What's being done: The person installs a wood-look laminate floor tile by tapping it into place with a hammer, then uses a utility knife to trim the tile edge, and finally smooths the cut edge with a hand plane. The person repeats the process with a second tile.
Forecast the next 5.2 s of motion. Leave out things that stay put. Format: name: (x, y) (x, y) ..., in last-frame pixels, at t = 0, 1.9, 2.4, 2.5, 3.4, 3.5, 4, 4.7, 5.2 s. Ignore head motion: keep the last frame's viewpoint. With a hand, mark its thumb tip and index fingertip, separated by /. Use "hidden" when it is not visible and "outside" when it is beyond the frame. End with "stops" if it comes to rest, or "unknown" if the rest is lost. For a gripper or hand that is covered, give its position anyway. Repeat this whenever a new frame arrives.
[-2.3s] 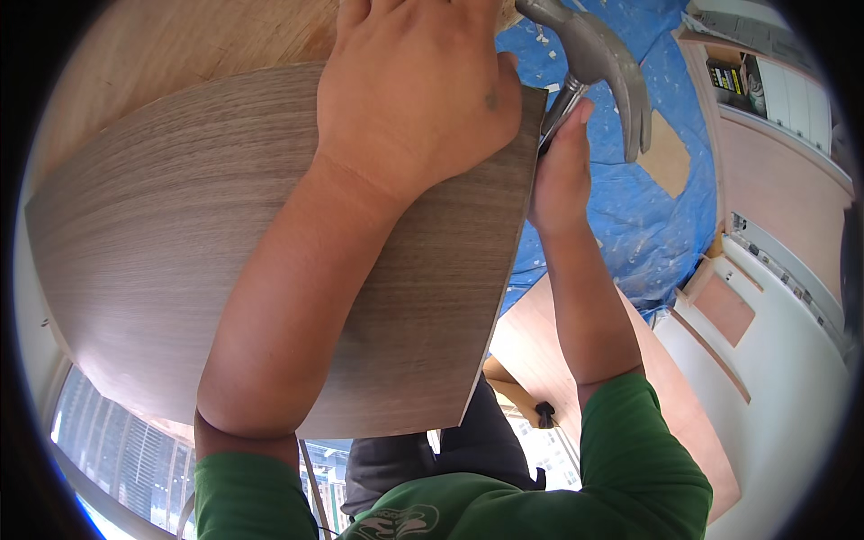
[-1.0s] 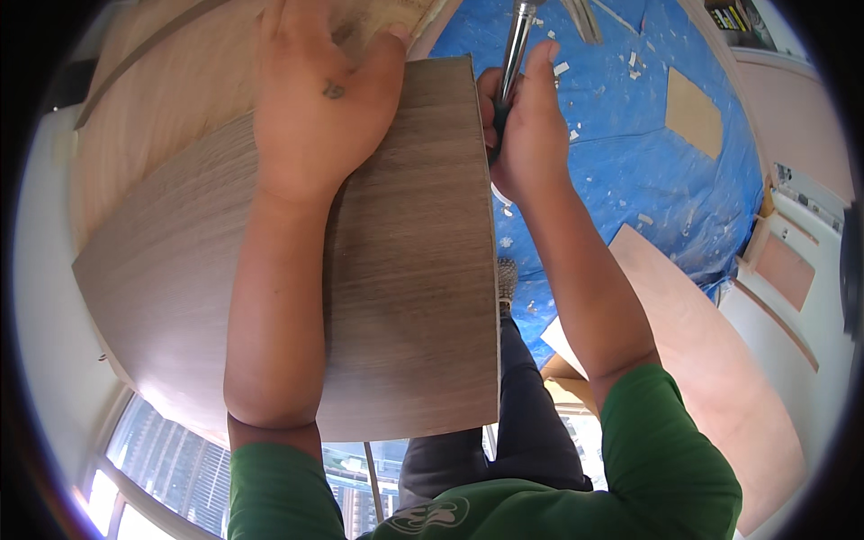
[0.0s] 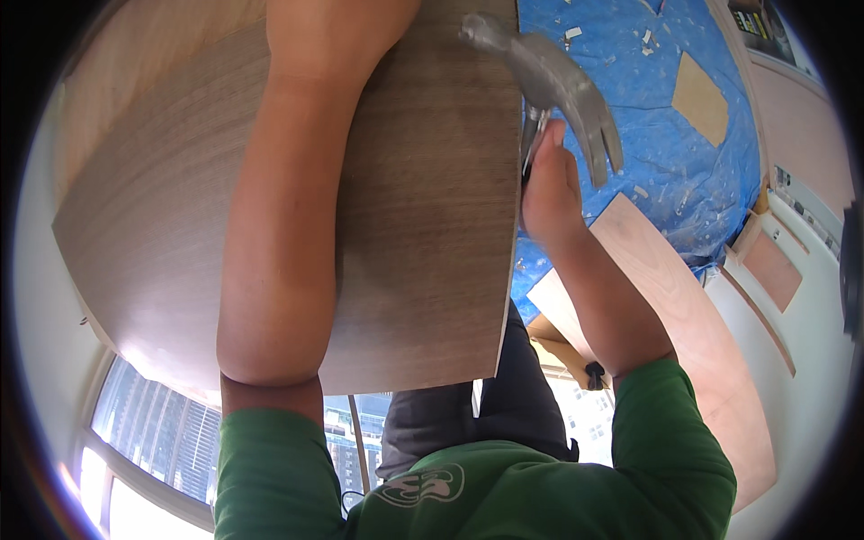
claw hammer with teal grip: (537, 119) (509, 374) (506, 411) (587, 361) (543, 374) (539, 373) (529, 380) (528, 381) (558, 354)
brown wood-look laminate panel: (337, 189) (337, 189) (337, 189) (337, 189) (337, 189) (337, 189) (285, 299) (292, 318) (283, 311)
right hand: (532, 140)/(500, 155) (508, 354)/(488, 368) (509, 398)/(511, 397) (558, 381)/(557, 380) (548, 391)/(528, 399) (547, 390)/(526, 393) (530, 401)/(512, 397) (526, 405)/(507, 401) (562, 367)/(539, 355)

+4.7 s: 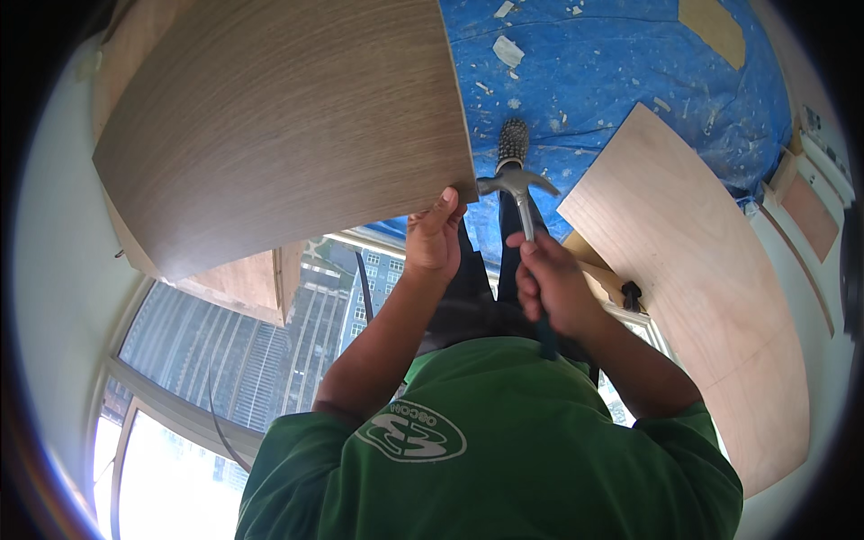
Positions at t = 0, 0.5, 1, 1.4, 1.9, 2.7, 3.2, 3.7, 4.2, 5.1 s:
claw hammer with teal grip: (527, 220) (548, 177) (555, 163) (544, 166) (523, 172) (555, 127) (500, 94) outside (459, 35) (467, 68)
brown wood-look laminate panel: (281, 108) (289, 125) stops
left hand: (449, 192)/(439, 183) (464, 235)/(463, 211) (388, 73)/(321, 12) unknown
right hand: (525, 244)/(508, 248) (552, 186)/(531, 184) (561, 167)/(534, 170) (532, 183)/(511, 187) (524, 183)/(503, 188) (559, 142)/(534, 140) (514, 81)/(490, 118) outside/(418, 10) (460, 43)/(450, 56) (469, 68)/(449, 76)

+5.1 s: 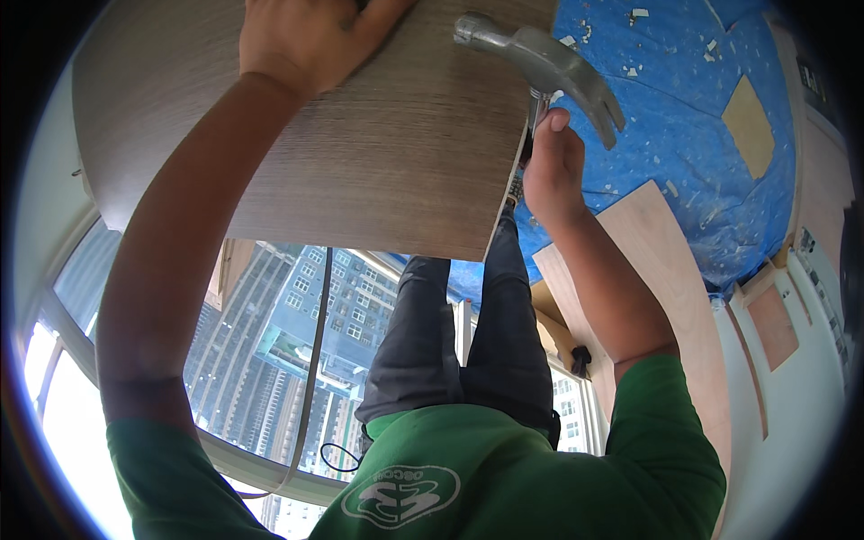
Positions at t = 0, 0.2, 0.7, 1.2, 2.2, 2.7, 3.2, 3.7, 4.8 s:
claw hammer with teal grip: (539, 105) (533, 134) (500, 232) (517, 176) (521, 159) (488, 231) (496, 241) (500, 228) (561, 1)
right hand: (544, 109)/(509, 104) (529, 143)/(505, 128) (486, 242)/(483, 230) (507, 190)/(496, 175) (526, 173)/(501, 158) (483, 238)/(483, 227) (496, 252)/(484, 247) (502, 207)/(473, 208) outside/(518, 13)

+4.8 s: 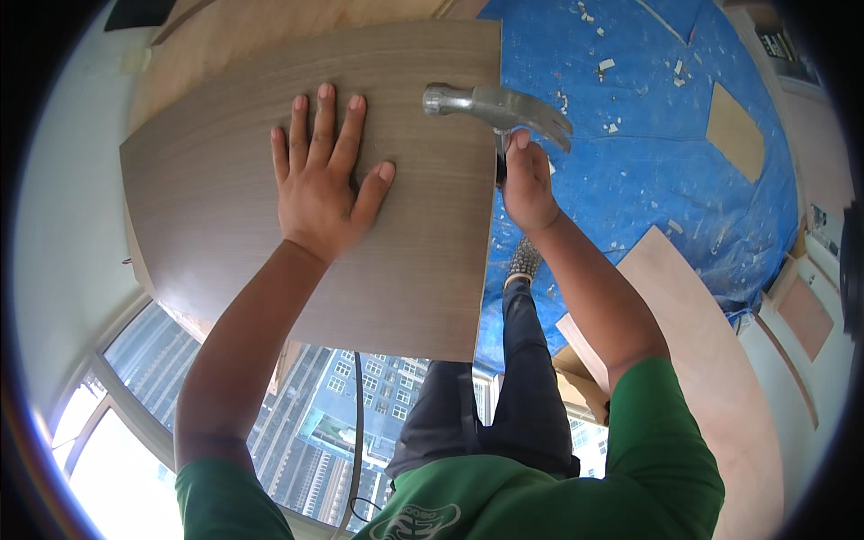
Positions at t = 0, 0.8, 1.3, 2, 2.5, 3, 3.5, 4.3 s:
claw hammer with teal grip: (504, 132) outside outside outside (600, 185) (648, 339) (725, 291) hidden
brown wood-look laminate panel: (311, 175) (311, 175) (311, 175) (311, 175) (311, 175) (311, 175) (311, 175) (256, 200)
right hand: (519, 126)/(475, 150) (514, 6)/(499, 63) (527, 27)/(499, 58) (522, 44)/(504, 28) (575, 207)/(570, 195) (643, 349)/(643, 349) (703, 299)/(708, 297) outside

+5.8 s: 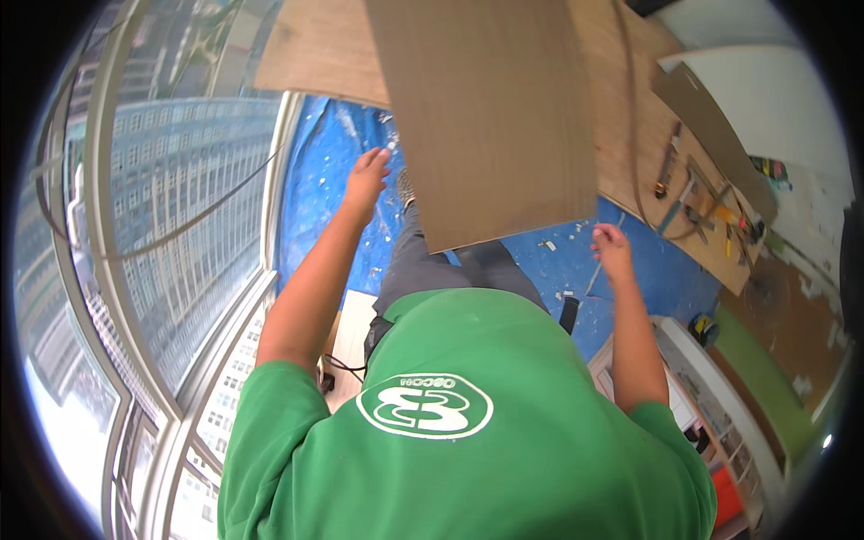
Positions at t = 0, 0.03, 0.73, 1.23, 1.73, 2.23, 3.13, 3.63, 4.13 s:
brown wood-look laminate panel: (486, 108) (486, 108) (493, 88) (498, 77) (512, 66) outside hidden hidden hidden
left hand: (384, 151)/(377, 151) (388, 150)/(379, 151) (430, 118)/(423, 120) (437, 74)/(429, 67) (453, 69)/(448, 49) (459, 173)/(458, 77) outside unknown
right hand: (591, 233)/(590, 231) (592, 226)/(591, 224) (611, 155)/(610, 155) (609, 168)/(607, 169) (602, 166)/(599, 169) outside (698, 34)/(697, 12) (684, 85)/(690, 70) (657, 148)/(676, 115)

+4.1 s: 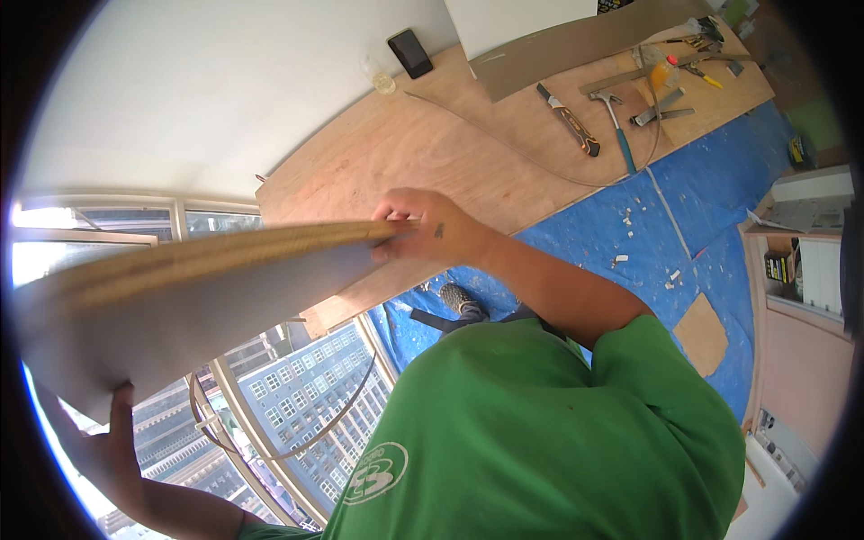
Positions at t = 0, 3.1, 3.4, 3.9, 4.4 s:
brown wood-look laminate panel: (189, 304) (273, 171) stops
left hand: (103, 392)/(51, 366) (174, 64)/(166, 34) (173, 64)/(164, 34) (167, 66)/(155, 44) (175, 61)/(164, 41)
right hand: (380, 258)/(374, 223) (479, 279)/(482, 265) stops

